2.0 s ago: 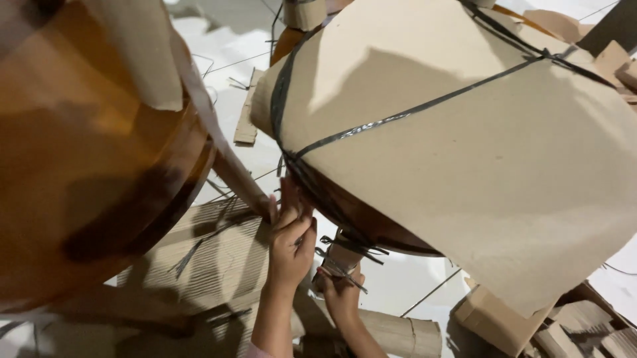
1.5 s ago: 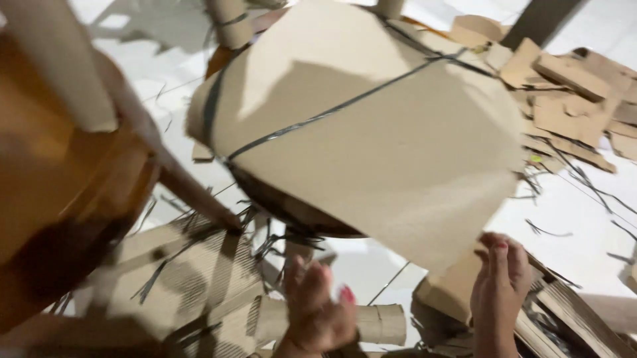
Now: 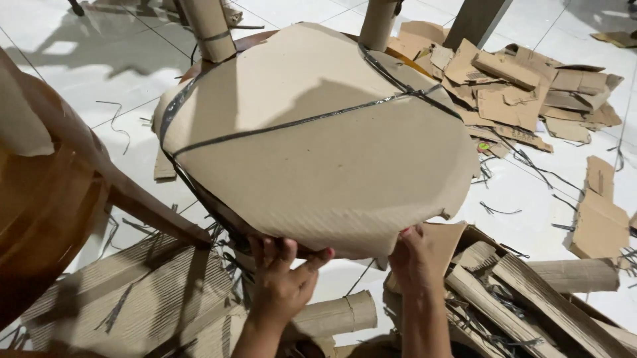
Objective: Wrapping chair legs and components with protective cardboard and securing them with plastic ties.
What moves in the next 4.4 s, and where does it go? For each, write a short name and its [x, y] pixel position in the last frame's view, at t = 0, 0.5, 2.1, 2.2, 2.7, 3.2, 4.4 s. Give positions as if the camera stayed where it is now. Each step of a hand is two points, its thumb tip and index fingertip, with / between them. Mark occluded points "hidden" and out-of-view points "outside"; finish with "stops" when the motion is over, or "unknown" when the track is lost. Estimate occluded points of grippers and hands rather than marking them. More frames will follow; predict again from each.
wooden chair with cardboard-covered seat: [314, 144] [291, 129] [273, 137] [273, 137] [273, 137] [290, 120] [332, 129]
small cardboard leg wrap: hidden hidden [354, 282] [356, 280] [372, 267] [366, 233] [356, 267]
left hand: [307, 256]/[336, 251] [261, 236]/[268, 221] [329, 281]/[304, 268] [325, 281]/[298, 272] [368, 274]/[369, 258] [333, 258]/[280, 234] [319, 244]/[277, 209]
right hand: [403, 232]/[391, 223] [338, 217]/[343, 210] [411, 282]/[402, 271] [411, 281]/[403, 270] [373, 270]/[368, 251] [365, 234]/[360, 221] [361, 262]/[365, 257]

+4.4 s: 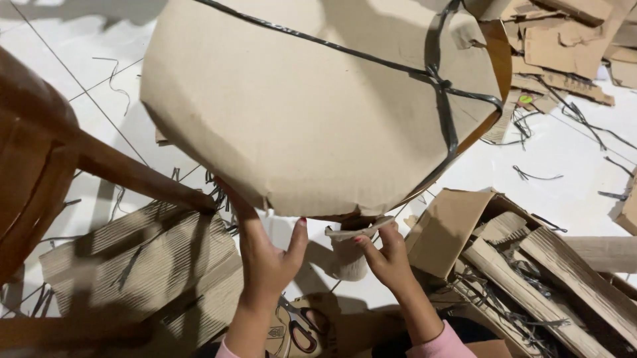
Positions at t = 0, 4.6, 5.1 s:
wooden chair with cardboard-covered seat: [323, 94] hidden [315, 111]
black plastic tie: hidden [520, 317] [427, 249]
left hand: [303, 222]/[256, 186] outside outside
right hand: [358, 239]/[363, 234] [514, 348]/[515, 331] [435, 270]/[426, 263]

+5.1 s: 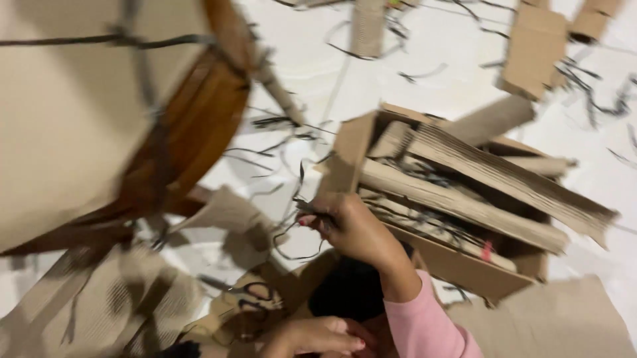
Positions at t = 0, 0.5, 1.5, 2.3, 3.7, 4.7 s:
small cardboard leg wrap: [229, 217] [229, 217] [229, 217] [221, 224] [229, 221] [217, 224]
black plastic tie: [302, 207] [296, 214] [262, 258] [227, 219] [222, 222] [200, 234]
left hand: [356, 345]/[368, 346] [318, 334]/[320, 320] [267, 262]/[269, 254] [228, 223]/[204, 218] [226, 220]/[220, 217] [208, 236]/[206, 233]
right hand: [315, 224]/[304, 221] [301, 223]/[298, 212] [283, 270]/[270, 250] [254, 193]/[254, 193] [226, 224]/[225, 211] [239, 227]/[238, 200]

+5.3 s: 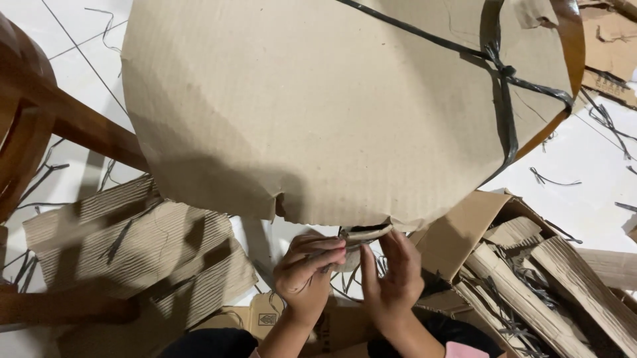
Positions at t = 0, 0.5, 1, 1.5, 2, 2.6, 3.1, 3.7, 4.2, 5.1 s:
small cardboard leg wrap: [362, 238] [359, 232] [352, 230] [352, 234] [351, 238] [360, 230] [360, 234] [359, 231] [358, 239] [353, 228]
black plastic tie: [336, 251] [360, 249] [372, 264] [371, 270] [373, 247] [363, 245] [355, 254] [379, 249] [376, 245] [366, 240]
left hand: [347, 254]/[344, 255] [364, 255]/[365, 255] [369, 263]/[370, 265] [385, 283]/[384, 284] [339, 231]/[331, 223] [333, 220]/[323, 214] [333, 226]/[326, 218] [361, 243]/[361, 242] [364, 244]/[365, 238] [366, 241]/[363, 241]
right hand: [361, 251]/[394, 230] [363, 242]/[373, 236] [361, 252]/[368, 236] [355, 266]/[355, 243] [369, 249]/[373, 236] [382, 254]/[380, 246] [374, 282]/[365, 281] [381, 279]/[373, 276] [377, 274]/[372, 273] [367, 249]/[368, 236]

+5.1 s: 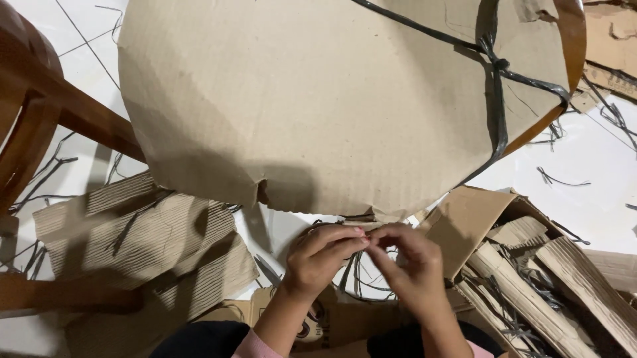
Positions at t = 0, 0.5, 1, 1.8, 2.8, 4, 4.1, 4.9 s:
black plastic tie: [366, 240] [361, 256] [394, 234] [339, 228] [320, 211] [376, 242] [378, 237] [379, 243]
left hand: [366, 241]/[363, 240] [369, 259]/[373, 257] [350, 232]/[336, 224] [346, 230]/[331, 221] [305, 207]/[318, 214] [371, 239]/[370, 231] [368, 241]/[371, 230] [366, 244]/[376, 232]
right hand: [367, 249]/[369, 235] [359, 252]/[362, 238] [383, 237]/[388, 229] [348, 235]/[365, 215] [345, 231]/[360, 204] [386, 255]/[386, 244] [387, 258]/[388, 251] [386, 252]/[386, 248]

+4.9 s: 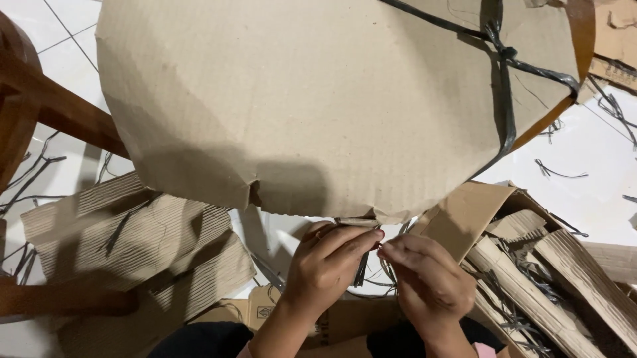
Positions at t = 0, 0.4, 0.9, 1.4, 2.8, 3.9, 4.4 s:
black plastic tie: [379, 245] [373, 243] [365, 244] [365, 239] [376, 241] [375, 242] [371, 241]
left hand: [366, 245]/[377, 233] [358, 241]/[371, 234] [364, 252]/[368, 261] [356, 244]/[358, 251] [374, 245]/[380, 248] [364, 240]/[369, 235] [360, 240]/[363, 234]
right hand: [386, 253]/[387, 250] [379, 253]/[381, 244] [369, 246]/[367, 236] [371, 245]/[365, 246] [387, 215]/[376, 212] [378, 249]/[381, 237] [380, 246]/[380, 235]

